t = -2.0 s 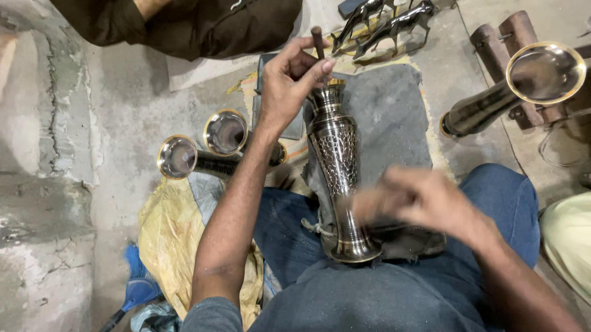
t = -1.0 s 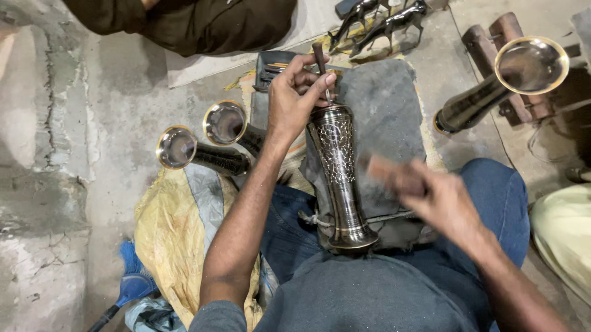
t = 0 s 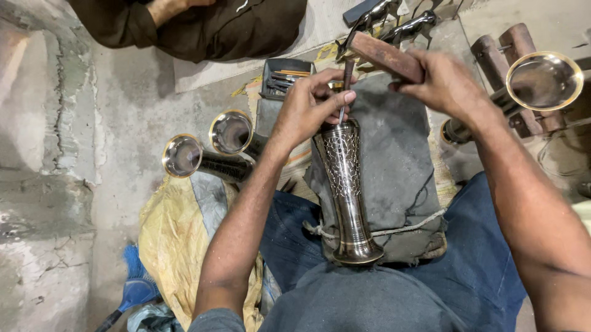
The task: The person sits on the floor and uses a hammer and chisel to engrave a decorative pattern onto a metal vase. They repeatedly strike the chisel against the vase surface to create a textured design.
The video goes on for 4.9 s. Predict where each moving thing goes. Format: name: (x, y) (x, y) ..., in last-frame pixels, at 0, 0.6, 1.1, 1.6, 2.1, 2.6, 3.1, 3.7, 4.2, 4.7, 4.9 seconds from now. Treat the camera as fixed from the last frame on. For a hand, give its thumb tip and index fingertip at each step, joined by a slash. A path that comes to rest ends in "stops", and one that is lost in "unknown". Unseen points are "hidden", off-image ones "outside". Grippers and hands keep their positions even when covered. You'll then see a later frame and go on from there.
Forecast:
engraved metal vase: (344, 177) (343, 170) (345, 165) (366, 158) (376, 167) (368, 196) (363, 202) (362, 210) stops
small chisel: (345, 90) (293, 135) (302, 128) (306, 149) (309, 169) (313, 190) (329, 156) (366, 128) (380, 132) (387, 134) (381, 134)
wooden block mallet: (392, 60) (395, 234) (384, 260) (429, 271) (449, 289) (395, 300) (409, 139) (387, 120) (437, 107) (447, 113) (438, 105)
grey cloth pad: (388, 164) (388, 164) (388, 164) (393, 155) (398, 155) (402, 174) stops
left hand: (351, 96)/(352, 76) (299, 132)/(302, 127) (308, 129)/(309, 125) (356, 178)/(335, 161) (373, 220)/(374, 210) (322, 189)/(322, 181) (337, 161)/(332, 144) (372, 139)/(368, 119) (385, 143)/(385, 121) (390, 148)/(389, 121) (383, 147)/(380, 120)
right hand: (395, 92)/(401, 67) (385, 246)/(376, 213) (388, 251)/(369, 239) (422, 262)/(407, 234) (433, 272)/(426, 249) (406, 298)/(389, 281) (392, 180)/(403, 135) (375, 143)/(381, 108) (444, 132)/(449, 101) (449, 133)/(461, 115) (438, 128)/(446, 108)

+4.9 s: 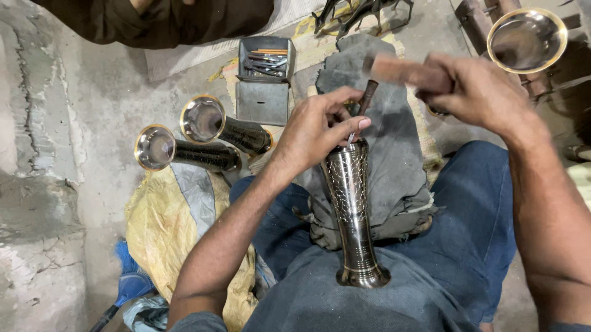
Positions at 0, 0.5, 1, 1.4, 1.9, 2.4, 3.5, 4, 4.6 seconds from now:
small chisel: (362, 111) (358, 110) (376, 119) (364, 108) (367, 111) (348, 110) (350, 107) (352, 111) (347, 116)
wooden block mallet: (420, 76) (420, 71) (449, 97) (431, 87) (448, 58) (398, 71) (429, 74) (408, 77) (389, 73)
left hand: (365, 124)/(360, 96) (364, 125)/(359, 99) (370, 138)/(375, 108) (364, 124)/(371, 95) (365, 127)/(370, 99) (354, 123)/(349, 97) (351, 121)/(357, 97) (352, 125)/(354, 97) (345, 131)/(342, 104)
right hand: (421, 101)/(429, 79) (418, 105)/(415, 74) (431, 116)/(440, 103) (421, 108)/(437, 83) (427, 106)/(436, 78) (412, 88)/(410, 64) (421, 95)/(437, 70) (423, 94)/(425, 75) (405, 87)/(409, 65)

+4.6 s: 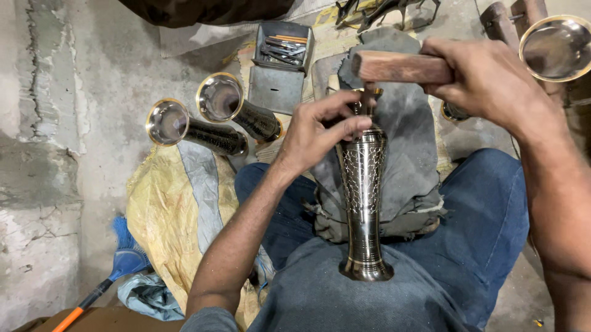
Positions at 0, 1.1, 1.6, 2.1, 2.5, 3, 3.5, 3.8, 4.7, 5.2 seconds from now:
small chisel: (365, 109) (373, 100) (380, 101) (372, 100) (369, 102) (375, 102) (374, 102) (363, 100) (370, 107) (363, 100)
wooden block mallet: (411, 69) (379, 79) (471, 66) (433, 71) (426, 78) (446, 106) (436, 85) (435, 52) (429, 85) (448, 74)
left hand: (361, 123)/(360, 96) (374, 112)/(372, 87) (383, 114)/(384, 89) (376, 112)/(373, 88) (375, 113)/(370, 90) (375, 117)/(381, 95) (372, 116)/(377, 91) (367, 112)/(366, 88) (370, 121)/(373, 94) (363, 113)/(371, 92)
right hand: (426, 85)/(433, 63) (375, 109)/(382, 77) (439, 100)/(452, 80) (429, 97)/(437, 70) (431, 99)/(442, 78) (440, 119)/(459, 105) (440, 102)/(452, 80) (429, 93)/(434, 66) (438, 102)/(454, 78) (445, 95)/(461, 75)

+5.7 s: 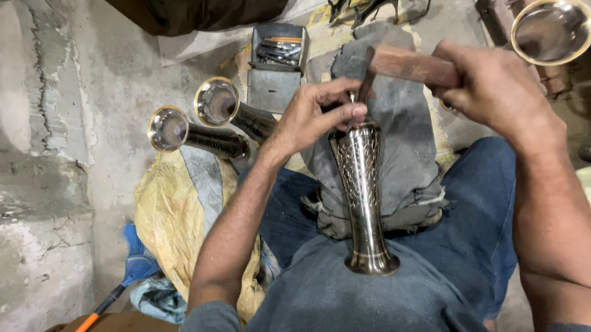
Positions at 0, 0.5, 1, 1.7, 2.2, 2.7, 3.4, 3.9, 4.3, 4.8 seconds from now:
small chisel: (362, 98) (347, 98) (354, 103) (324, 92) (361, 91) (370, 93) (356, 95) (363, 100) (370, 102) (360, 93)
wooden block mallet: (421, 68) (395, 45) (402, 64) (363, 70) (374, 67) (452, 57) (416, 40) (426, 69) (434, 85) (453, 48)
left hand: (361, 112)/(367, 88) (350, 110)/(346, 86) (354, 116)/(356, 91) (323, 101)/(323, 82) (365, 102)/(363, 79) (373, 107)/(377, 88) (364, 106)/(361, 88) (368, 112)/(367, 90) (369, 115)/(375, 95) (363, 108)/(368, 90)
right hand: (440, 84)/(445, 61) (413, 73)/(406, 43) (419, 80)/(419, 48) (360, 108)/(373, 55) (370, 102)/(377, 74) (432, 85)/(444, 66) (420, 82)/(424, 58) (438, 88)/(442, 62) (440, 103)/(454, 84) (432, 87)/(445, 60)

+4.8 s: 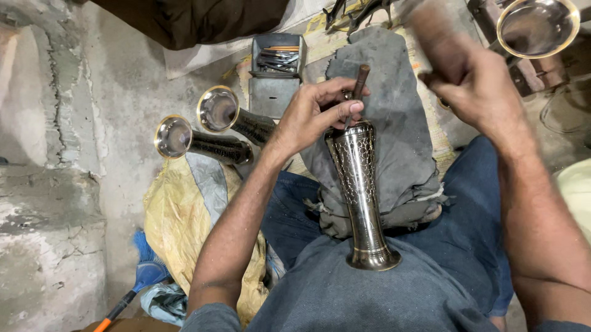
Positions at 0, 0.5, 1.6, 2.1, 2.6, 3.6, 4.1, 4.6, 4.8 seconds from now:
small chisel: (356, 95) (338, 99) (353, 102) (351, 102) (341, 101) (320, 96) (337, 91) (364, 96) (371, 97)
wooden block mallet: (443, 48) (380, 52) (418, 72) (428, 38) (391, 24) (366, 59) (372, 75) (412, 66) (447, 55)
left hand: (358, 109)/(363, 92) (345, 107)/(342, 90) (350, 115)/(355, 94) (350, 116)/(361, 97) (344, 113)/(346, 93) (323, 108)/(326, 92) (344, 101)/(341, 83) (368, 106)/(370, 91) (372, 110)/(376, 90)
right hand: (425, 86)/(437, 60) (400, 67)/(392, 36) (429, 80)/(444, 62) (420, 73)/(443, 54) (403, 68)/(393, 33) (378, 86)/(372, 42) (357, 98)/(358, 90) (415, 97)/(423, 65) (432, 88)/(443, 63)

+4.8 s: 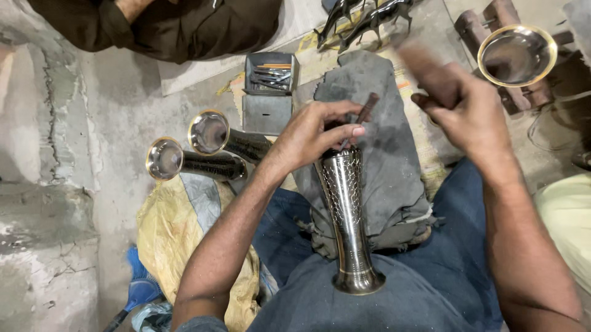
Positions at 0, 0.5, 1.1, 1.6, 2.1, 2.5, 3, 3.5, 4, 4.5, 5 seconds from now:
small chisel: (360, 119) (351, 119) (358, 124) (352, 120) (337, 119) (332, 122) (348, 125) (337, 116) (342, 120) (328, 122) (334, 127)
wooden block mallet: (434, 77) (421, 68) (427, 81) (429, 83) (405, 65) (383, 58) (406, 104) (410, 85) (403, 76) (368, 68) (375, 87)
left hand: (361, 132)/(365, 112) (356, 133)/(355, 114) (357, 142)/(361, 119) (353, 135)/(361, 119) (342, 131)/(344, 113) (338, 132)/(336, 112) (348, 143)/(353, 125) (339, 129)/(345, 111) (342, 135)/(347, 117) (332, 132)/(331, 113) (336, 139)/(340, 120)
right hand: (421, 109)/(431, 85) (409, 108)/(415, 85) (413, 116)/(416, 92) (413, 108)/(432, 94) (410, 98)/(413, 80) (401, 95)/(401, 71) (415, 113)/(423, 92) (413, 104)/(421, 80) (406, 100)/(410, 78) (388, 88)/(380, 66) (402, 96)/(400, 73)

